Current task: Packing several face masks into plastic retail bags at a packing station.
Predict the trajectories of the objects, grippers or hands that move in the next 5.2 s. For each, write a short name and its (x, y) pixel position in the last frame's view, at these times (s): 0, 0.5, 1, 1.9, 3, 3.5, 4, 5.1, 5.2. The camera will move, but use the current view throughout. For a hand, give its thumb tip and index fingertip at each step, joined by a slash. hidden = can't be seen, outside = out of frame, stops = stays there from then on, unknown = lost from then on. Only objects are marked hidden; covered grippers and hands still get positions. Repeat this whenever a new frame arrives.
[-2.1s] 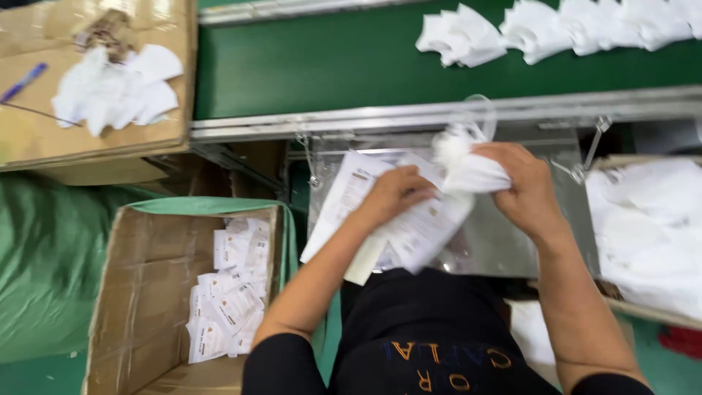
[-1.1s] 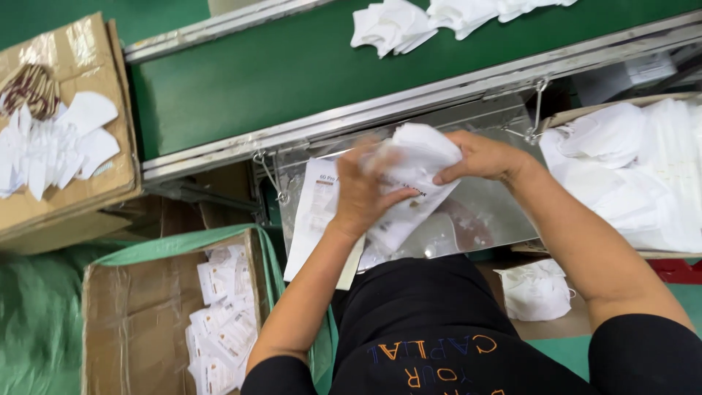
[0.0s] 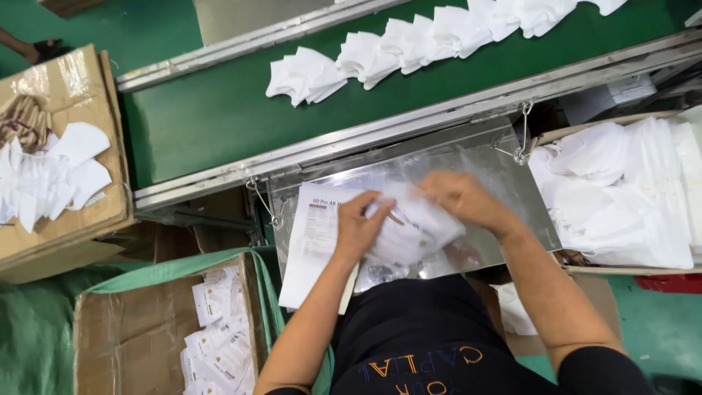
printed plastic mask bag: (408, 228) (381, 230) (469, 173) stops
stack of white face masks: (307, 76) (307, 76) (307, 76) (327, 99) (333, 92) (364, 70) (368, 91) (416, 228) (411, 220)
left hand: (398, 204)/(393, 200) (373, 195)/(371, 196) (416, 184)/(406, 162) (316, 96)/(291, 93) (329, 87)/(314, 82) (370, 92)/(354, 47) (369, 105)/(358, 70) (406, 243)/(408, 198) (409, 245)/(408, 199)
right hand: (419, 209)/(412, 204) (406, 230)/(410, 224) (467, 65)/(476, 25) (407, 67)/(409, 52) (387, 82)/(386, 76) (368, 88)/(380, 15) (367, 83)/(369, 64) (403, 248)/(413, 202) (401, 246)/(413, 201)

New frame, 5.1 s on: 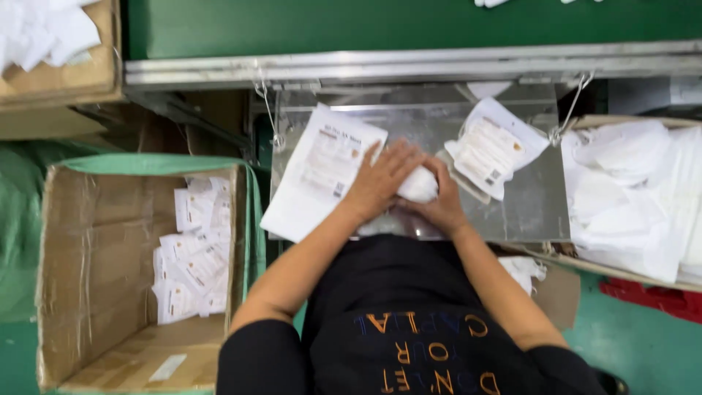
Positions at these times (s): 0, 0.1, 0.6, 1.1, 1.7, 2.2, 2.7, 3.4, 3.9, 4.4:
stack of white face masks: (417, 184) (414, 175) (406, 164) (441, 136) (437, 113) (442, 129) (440, 112) (428, 121) (439, 147) (427, 143)
printed plastic mask bag: (324, 170) (324, 170) (324, 170) (368, 151) (410, 140) (405, 171) (397, 135) (426, 156) (416, 169) (425, 164)
left hand: (401, 198)/(417, 151) (403, 200)/(416, 153) (377, 162)/(377, 126) (358, 149)/(362, 140) (401, 156)/(399, 140) (409, 163)/(418, 154) (424, 159)/(432, 152) (420, 162)/(428, 143) (420, 165)/(417, 139) (428, 157)/(421, 142)
right hand: (398, 202)/(420, 156) (396, 200)/(420, 155) (411, 175)/(413, 146) (437, 140)/(442, 115) (437, 124)/(455, 97) (443, 135)/(437, 104) (438, 125)/(431, 89) (439, 156)/(424, 133) (450, 174)/(442, 149) (443, 171)/(439, 159)

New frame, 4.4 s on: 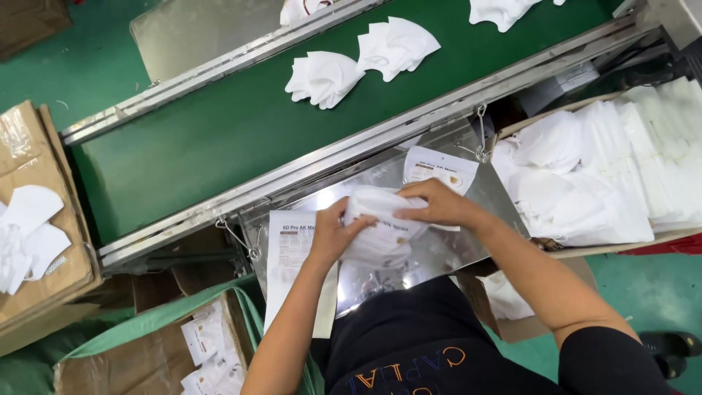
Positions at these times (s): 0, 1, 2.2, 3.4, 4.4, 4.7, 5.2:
printed plastic mask bag: (382, 230) (372, 248) (409, 241) stops
stack of white face masks: (324, 78) (324, 78) (324, 78) (343, 40) (280, 22) (273, 58) (278, 30)
left hand: (382, 223)/(373, 211) (358, 220)/(355, 220) (327, 173)/(327, 169) (353, 90)/(335, 85) (336, 125)/(308, 66) (331, 110)/(312, 80) (255, 132)/(244, 125)
right hand: (403, 227)/(396, 217) (366, 230)/(375, 220) (392, 136)/(409, 112) (366, 110)/(363, 80) (317, 119)/(318, 39) (318, 105)/(310, 65) (338, 47)/(330, 40)

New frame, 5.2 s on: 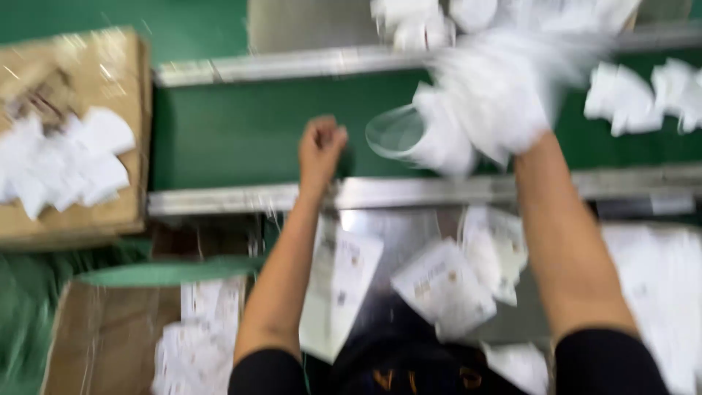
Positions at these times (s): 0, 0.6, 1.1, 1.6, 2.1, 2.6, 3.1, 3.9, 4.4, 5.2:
stack of white face masks: (483, 104) (441, 147) (427, 157) (471, 234) (416, 243) (484, 255) (453, 245) (434, 257) (441, 265) hidden
printed plastic mask bag: (340, 285) (340, 285) (340, 285) (383, 265) (397, 286) (416, 292) (414, 289) (415, 296) (424, 294) (421, 297)
left hand: (346, 137)/(336, 125) (429, 169)/(435, 115) (369, 175)/(354, 155) (382, 265)/(385, 257) (409, 294)/(405, 283) (429, 284)/(436, 271) (434, 285)/(439, 281) (424, 283)/(405, 253) (445, 291)/(426, 257) (442, 294)/(430, 266)
right hand: (476, 94)/(469, 82) (425, 170)/(446, 119) (436, 166)/(445, 140) (469, 232)/(481, 200) (416, 259)/(426, 228) (481, 258)/(469, 227) (451, 259)/(441, 220) (451, 283)/(441, 265) (458, 289)/(447, 267) (452, 301)/(435, 286)

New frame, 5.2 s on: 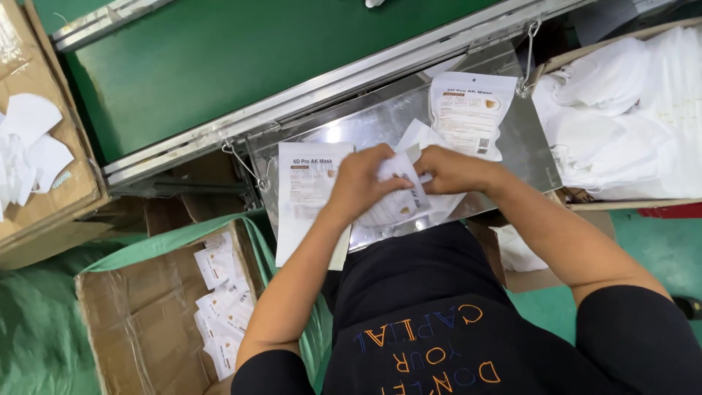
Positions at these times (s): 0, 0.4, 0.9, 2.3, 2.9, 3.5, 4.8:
printed plastic mask bag: (393, 195) (400, 199) (389, 199) (400, 118) (396, 128) stops
left hand: (408, 185)/(391, 161) (391, 169)/(384, 168) (377, 169)/(372, 169) (394, 147)/(403, 114) outside outside/(268, 1) (352, 58)/outside
right hand: (427, 191)/(407, 182) (410, 187)/(393, 183) (381, 179)/(384, 167) outside outside outside (327, 37)/outside

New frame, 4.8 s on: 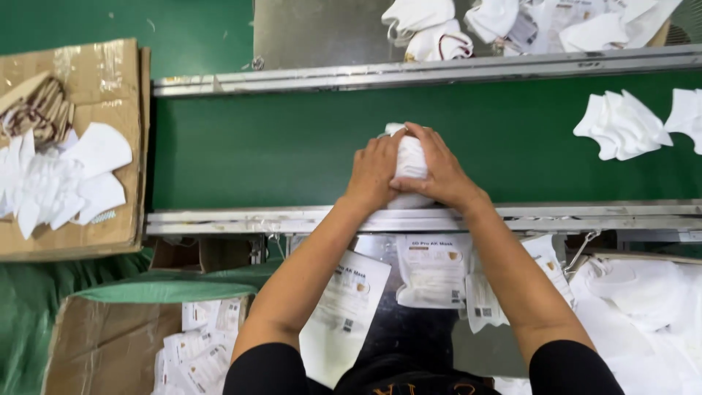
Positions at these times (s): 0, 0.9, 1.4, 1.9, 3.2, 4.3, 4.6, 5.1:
stack of white face masks: (408, 162) (430, 164) (442, 183) (424, 179) (403, 185) (409, 258) (457, 294) (462, 267)
printed plastic mask bag: (346, 307) (346, 307) (346, 307) (346, 307) (346, 307) (393, 306) (380, 278) (400, 300)
left hand: (407, 199)/(401, 134) (409, 175)/(387, 104) (441, 203)/(447, 140) (421, 202)/(427, 147) (405, 194)/(401, 147) (400, 274)/(396, 265) (400, 261)/(400, 254) (434, 299)/(438, 292)
right hand: (397, 187)/(411, 126) (437, 147)/(450, 130) (434, 202)/(457, 143) (417, 200)/(434, 155) (403, 199)/(411, 158) (419, 251)/(422, 217) (465, 251)/(467, 223) (455, 247)/(447, 213)

